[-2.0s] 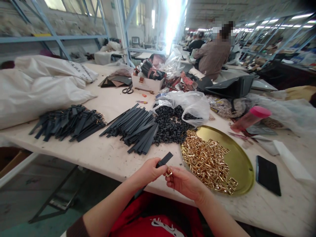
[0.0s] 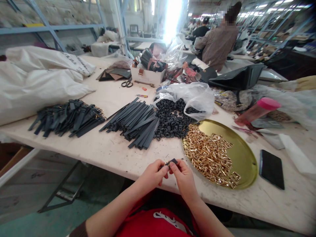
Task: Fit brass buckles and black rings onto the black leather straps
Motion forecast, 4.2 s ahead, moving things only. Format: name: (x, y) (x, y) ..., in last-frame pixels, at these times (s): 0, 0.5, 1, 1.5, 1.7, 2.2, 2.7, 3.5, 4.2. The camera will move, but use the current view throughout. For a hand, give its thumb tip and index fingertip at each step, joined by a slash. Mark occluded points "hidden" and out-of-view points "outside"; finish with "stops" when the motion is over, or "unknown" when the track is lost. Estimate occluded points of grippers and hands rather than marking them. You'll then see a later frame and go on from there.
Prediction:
black leather strap: (164, 167) (166, 169) (164, 161) (158, 155) (160, 150) (163, 160) (163, 167) (161, 168) (166, 176)
brass buckle: (167, 163) (165, 166) (162, 161) hidden hidden hidden hidden (165, 167) (171, 171)
small black ring: hidden hidden hidden (173, 135) (171, 145) (169, 156) (168, 164) (167, 169) (169, 176)
left hand: (169, 167)/(167, 172) (168, 169)/(166, 174) (166, 166)/(162, 162) (161, 155)/(159, 161) (162, 151)/(161, 158) (163, 159)/(162, 166) (167, 166)/(165, 173) (163, 168)/(161, 165) (168, 177)/(166, 176)
right hand: (171, 163)/(170, 167) (169, 168)/(169, 170) (163, 162)/(164, 165) (173, 137)/(171, 137) (171, 144)/(169, 144) (170, 155)/(172, 158) (169, 161)/(169, 161) (167, 165)/(164, 169) (169, 172)/(169, 177)

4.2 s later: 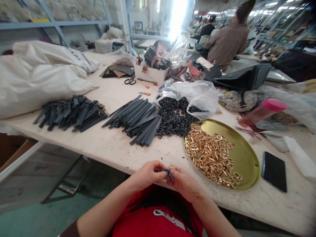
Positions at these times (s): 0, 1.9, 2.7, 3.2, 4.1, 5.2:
black leather strap: (166, 172) (163, 154) (157, 157) stops
black leather strap: hidden hidden (151, 130) (158, 161) (171, 155) hidden
brass buckle: (171, 168) hidden hidden (177, 158) stops
small black ring: hidden hidden hidden (178, 132) (179, 149) hidden
left hand: (168, 174)/(166, 173) (162, 145)/(164, 145) (150, 128)/(149, 127) (164, 151)/(167, 155) (168, 159)/(169, 166) unknown
right hand: (170, 169)/(169, 173) (168, 160)/(168, 154) (170, 160)/(169, 153) (179, 132)/(179, 132) (183, 148)/(181, 149) (202, 143)/(203, 141)

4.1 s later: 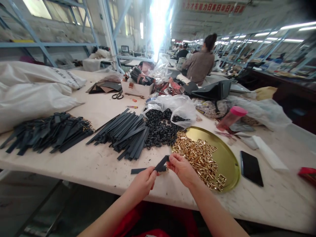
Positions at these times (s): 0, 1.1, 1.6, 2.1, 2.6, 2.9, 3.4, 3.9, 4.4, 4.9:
black leather strap: (159, 167) hidden hidden (158, 160) (159, 169) (160, 172) (160, 182) (160, 178) stops
brass buckle: hidden hidden (172, 153) (167, 165) (167, 171) (168, 166) (163, 177) (159, 177) (158, 182) (157, 180)
right hand: (169, 157)/(169, 159) (188, 150)/(189, 148) (177, 156)/(173, 151) (166, 182)/(161, 161) (165, 176)/(165, 167) (170, 168)/(170, 165) (164, 179)/(164, 180) (165, 177)/(164, 180) (163, 183)/(164, 184) (159, 182)/(161, 182)

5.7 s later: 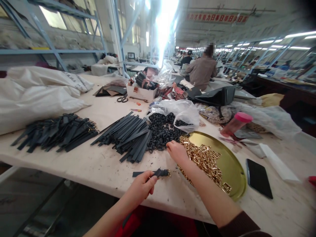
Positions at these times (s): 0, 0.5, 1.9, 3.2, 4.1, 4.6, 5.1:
black leather strap: (154, 174) (155, 170) (156, 190) (160, 199) (149, 179) (147, 178) (151, 177)
black leather strap: hidden hidden hidden hidden hidden (136, 148) (140, 193)
brass buckle: hidden hidden (165, 186) (171, 193) hidden hidden hidden
small black ring: (167, 146) (163, 166) (161, 193) (162, 199) hidden hidden hidden
left hand: (157, 177)/(155, 183) (155, 172)/(155, 180) (159, 191)/(159, 187) (162, 203)/(165, 189) (151, 158)/(149, 159) (136, 148)/(135, 150) (147, 165)/(144, 169)
right hand: (169, 148)/(168, 148) (164, 165)/(165, 169) (162, 192)/(161, 192) (165, 191)/(162, 194) (160, 166)/(158, 164) (162, 167)/(160, 159) (156, 178)/(155, 181)

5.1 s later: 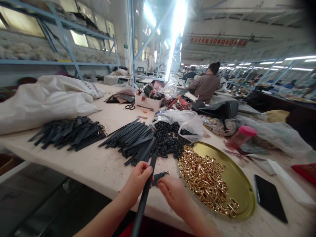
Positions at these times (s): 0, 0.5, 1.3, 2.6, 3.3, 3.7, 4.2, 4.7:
black leather strap: (146, 193) (142, 198) (155, 236) (182, 195) (169, 189) (165, 189) (166, 174) (169, 201)
brass buckle: hidden hidden hidden hidden hidden hidden (189, 160) (189, 192)
small black ring: hidden (164, 155) (177, 182) (190, 190) hidden hidden hidden hidden
left hand: (154, 166)/(150, 170) (151, 176)/(152, 173) (163, 186)/(173, 199) (184, 199)/(184, 194) (171, 189)/(170, 198) (168, 189)/(167, 198) (171, 176)/(169, 183) (187, 191)/(181, 194)
right hand: (161, 181)/(159, 185) (164, 157)/(164, 158) (180, 179)/(175, 176) (187, 190)/(186, 191) (189, 162)/(191, 168) (184, 162)/(188, 167) (186, 161)/(187, 164) (187, 197)/(186, 191)

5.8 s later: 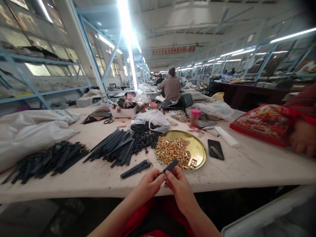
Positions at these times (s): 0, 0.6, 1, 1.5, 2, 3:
black leather strap: (165, 171) (154, 166) (146, 170) (145, 174) (144, 175) (133, 171)
brass buckle: (163, 172) (152, 166) (149, 167) (144, 173) (142, 175) hidden
left hand: (166, 176)/(163, 184) (154, 166)/(153, 175) (149, 166)/(149, 172) (145, 172)/(145, 179) (144, 177)/(141, 184) (138, 164)/(138, 167)
right hand: (167, 171)/(167, 172) (153, 166)/(153, 165) (148, 168)/(148, 167) (146, 174)/(147, 173) (144, 176)/(146, 178) (146, 156)/(144, 156)

